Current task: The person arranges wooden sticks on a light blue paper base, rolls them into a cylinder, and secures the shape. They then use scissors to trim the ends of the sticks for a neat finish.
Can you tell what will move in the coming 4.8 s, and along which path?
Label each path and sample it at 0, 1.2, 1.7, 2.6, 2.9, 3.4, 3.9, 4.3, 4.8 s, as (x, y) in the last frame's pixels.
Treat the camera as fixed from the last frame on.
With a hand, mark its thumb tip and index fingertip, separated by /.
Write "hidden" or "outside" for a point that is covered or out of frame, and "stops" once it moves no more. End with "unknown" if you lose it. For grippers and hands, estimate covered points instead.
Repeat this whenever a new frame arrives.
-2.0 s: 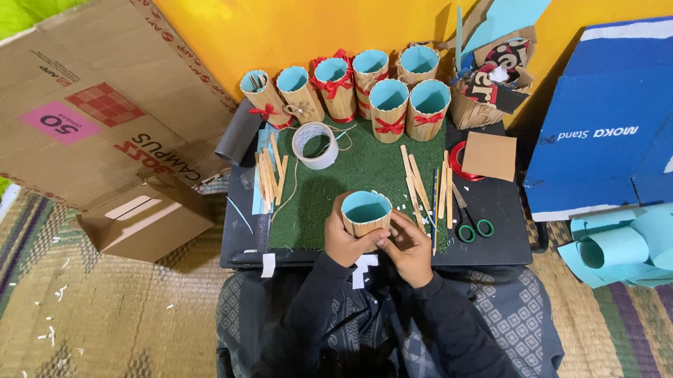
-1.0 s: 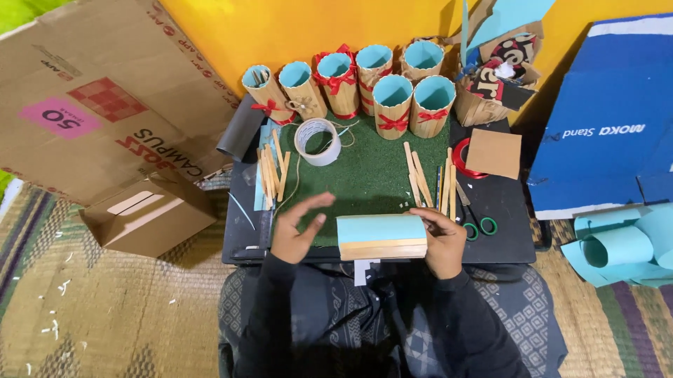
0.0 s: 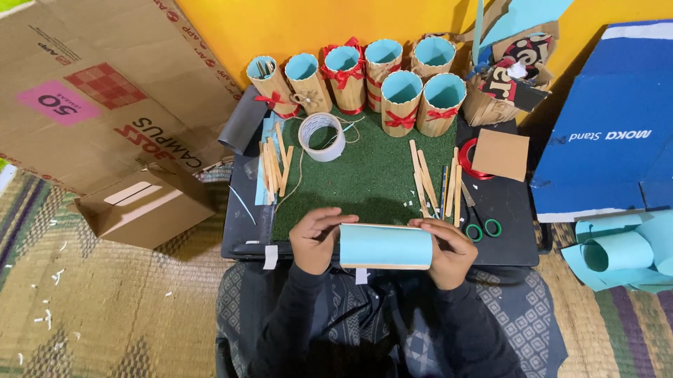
light blue paper sheet covered with wooden sticks: (386, 247) (379, 250) (357, 214) (359, 225) (355, 221) (353, 216) (368, 206) (376, 143) (387, 136)
left hand: (344, 225)/(338, 211) (326, 242)/(335, 245) (333, 223)/(333, 225) (335, 228)/(319, 216) (332, 230)/(316, 220) (331, 230)/(320, 224) (386, 227)/(371, 169) (403, 156)/(374, 129) (415, 148)/(379, 123)
right hand: (418, 229)/(421, 229) (416, 256)/(419, 256) (417, 219)/(412, 200) (390, 228)/(405, 206) (386, 228)/(395, 213) (387, 223)/(398, 224) (375, 215)/(369, 230) (426, 193)/(441, 177) (441, 173)/(459, 153)

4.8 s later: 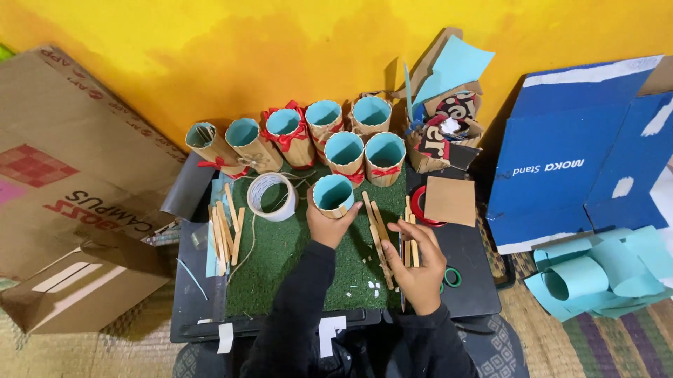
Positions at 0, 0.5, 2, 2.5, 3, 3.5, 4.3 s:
light blue paper sheet covered with wooden sticks: (333, 196) (337, 196) (320, 283) (308, 264) (309, 260) stops
left hand: (363, 205)/(325, 182) (360, 205)/(330, 183) (265, 290)/(264, 258) (252, 282)/(245, 271) (310, 285)/(303, 257) (269, 307)/(274, 302) (330, 326)/(333, 330)
right hand: (385, 241)/(398, 221) (378, 250)/(388, 227) (344, 298)/(341, 266) (331, 269)/(344, 235) (321, 275)/(311, 256) (431, 256)/(441, 252) (441, 301)/(450, 269)

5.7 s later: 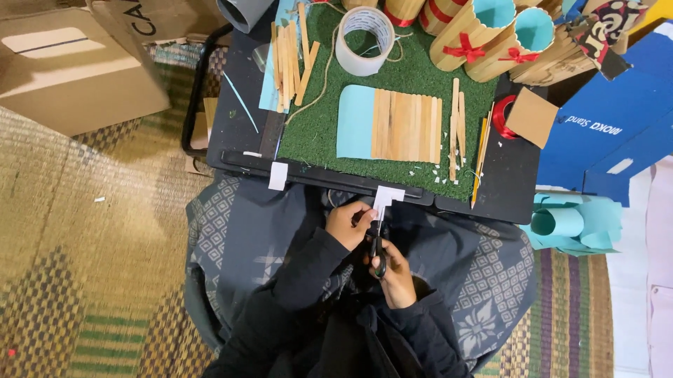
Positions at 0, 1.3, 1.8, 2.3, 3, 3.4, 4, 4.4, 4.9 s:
scissors with green and black handles: (379, 244) (387, 248) (386, 249) (390, 251) (457, 243) (457, 236) (454, 231) (454, 233) (459, 238)
left hand: (373, 212)/(372, 217) (377, 214)/(378, 221) (377, 215)/(379, 222) (375, 215)/(375, 222) (378, 219)/(376, 207) (387, 218)/(369, 197) (390, 222)/(373, 205) (389, 220)/(373, 207) (390, 229)/(377, 214)
right hand: (372, 259)/(370, 242) (369, 259)/(376, 242) (370, 260)/(378, 245) (375, 262)/(376, 252) (443, 256)/(435, 240) (441, 247)/(432, 235) (434, 242)/(422, 226) (435, 241)/(423, 225) (441, 253)/(433, 236)

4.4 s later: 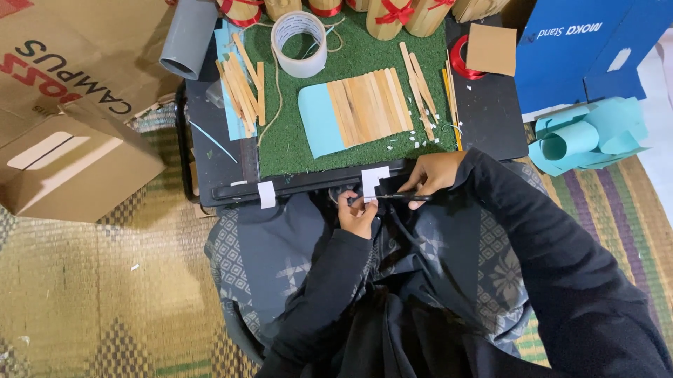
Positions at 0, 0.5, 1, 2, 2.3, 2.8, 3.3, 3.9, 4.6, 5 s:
scissors with green and black handles: (403, 196) (410, 199) (492, 124) (489, 112) stops
wooden craft stick: hidden hidden hidden (442, 97) (413, 115) (386, 199) (380, 200) (378, 202) (374, 181) (372, 196)
yellow pencil: (452, 111) (452, 111) (452, 111) (436, 102) (447, 115) stops
left hand: (375, 203)/(356, 195) (380, 210)/(363, 201) (377, 210)/(375, 202) (391, 216)/(387, 204) (405, 227)/(405, 222) (352, 201)/(351, 198) (357, 198)/(355, 196) (351, 197)/(348, 197) (334, 194)/(328, 188) (344, 191)/(339, 188)
right hand: (412, 208)/(403, 196) (424, 218)/(416, 204) (489, 146)/(500, 136) (457, 111)/(456, 111) (437, 145)/(433, 140) (421, 198)/(419, 196) (412, 202)/(409, 199) (413, 201)/(408, 199) (409, 189)/(406, 184) (404, 188)/(400, 186)

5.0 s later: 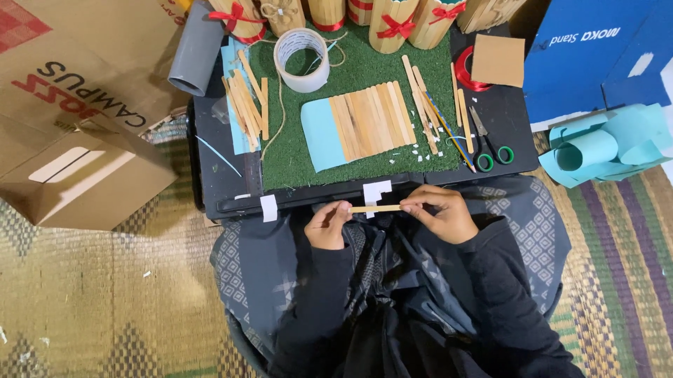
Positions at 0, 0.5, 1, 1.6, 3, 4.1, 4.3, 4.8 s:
scissors with green and black handles: (486, 144) (486, 144) (478, 146) (441, 203) (400, 218) (388, 224) (387, 221) (389, 159)
wooden craft stick: (376, 209) (375, 168) stops
left hand: (347, 205)/(341, 202) (360, 208)/(348, 206) (377, 216)/(377, 212) (382, 210)/(379, 208) (394, 219)/(391, 217) (389, 225)/(394, 225) (394, 224)/(392, 224) (400, 226)/(396, 222)
right hand: (406, 205)/(401, 203) (410, 166)/(416, 160) (487, 165)/(499, 146) (471, 231)/(454, 186) (427, 232)/(421, 216) (409, 229)/(401, 206) (410, 230)/(401, 207) (415, 171)/(407, 147)

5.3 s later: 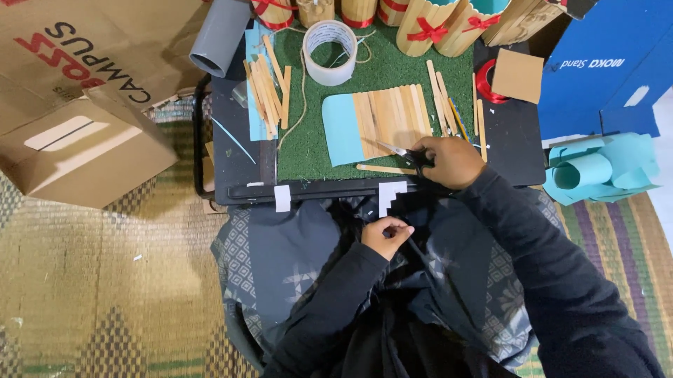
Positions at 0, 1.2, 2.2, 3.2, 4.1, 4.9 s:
scissors with green and black handles: (408, 154) (429, 210) (424, 208) (446, 219) (504, 137) (427, 233)
wooden craft stick: (482, 130) (482, 130) (482, 130) (482, 130) (491, 131) (413, 236)
left hand: (411, 231)/(406, 228) (392, 209)/(387, 209) (394, 209)/(391, 210) (409, 233)/(408, 227) (395, 223)/(392, 220) (380, 221)/(383, 225)
right hand: (428, 173)/(419, 151) (432, 230)/(430, 219) (430, 226)/(423, 213) (456, 243)/(444, 222) (488, 154)/(500, 141) (430, 255)/(428, 238)

